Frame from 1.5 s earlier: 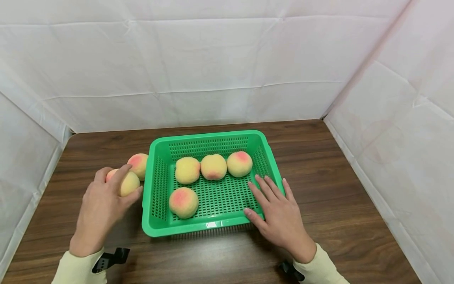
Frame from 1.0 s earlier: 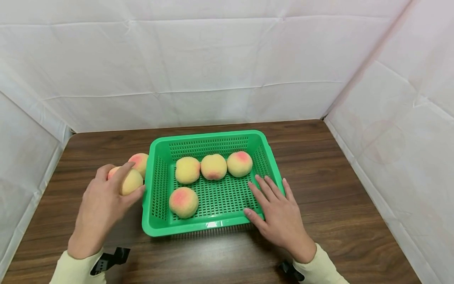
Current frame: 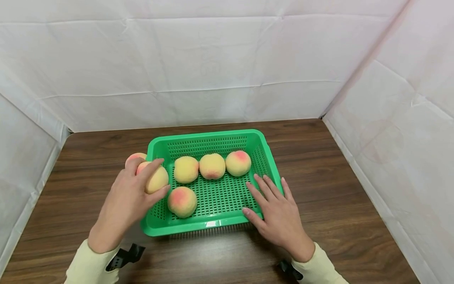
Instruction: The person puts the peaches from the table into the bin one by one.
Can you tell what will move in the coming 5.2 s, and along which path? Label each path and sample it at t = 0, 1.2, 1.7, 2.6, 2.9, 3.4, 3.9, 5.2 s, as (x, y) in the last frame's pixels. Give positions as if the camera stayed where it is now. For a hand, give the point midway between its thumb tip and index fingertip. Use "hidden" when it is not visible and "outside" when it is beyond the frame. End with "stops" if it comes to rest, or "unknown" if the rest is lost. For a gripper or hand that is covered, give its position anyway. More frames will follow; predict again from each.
yellow-pink peach: (152, 177) (181, 171) (193, 173) (210, 181) (215, 187) (215, 195) (213, 199) (212, 199)
left hand: (170, 173) (197, 171) (207, 175) (222, 182) (225, 188) (223, 196) (220, 202) (224, 198)

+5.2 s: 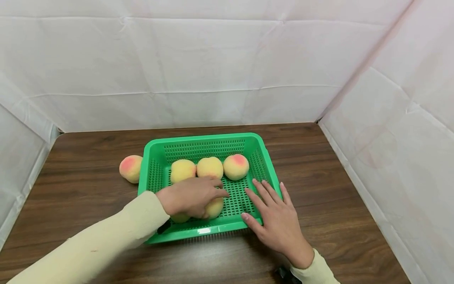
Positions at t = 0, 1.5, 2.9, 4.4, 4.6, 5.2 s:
yellow-pink peach: (132, 169) hidden (135, 167) (126, 161) (124, 158) (126, 154)
left hand: (223, 203) (167, 156) (152, 163) (140, 156) (137, 154) (140, 151)

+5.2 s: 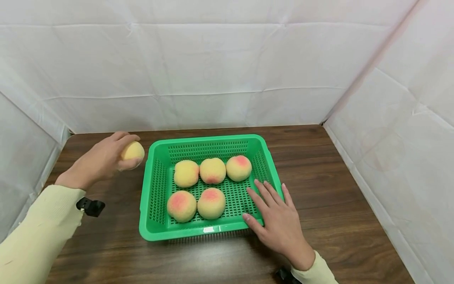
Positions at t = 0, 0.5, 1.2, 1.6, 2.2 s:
yellow-pink peach: (131, 154) (141, 154) (164, 157) (182, 161) (204, 168)
left hand: (144, 151) (155, 152) (177, 156) (195, 160) (216, 169)

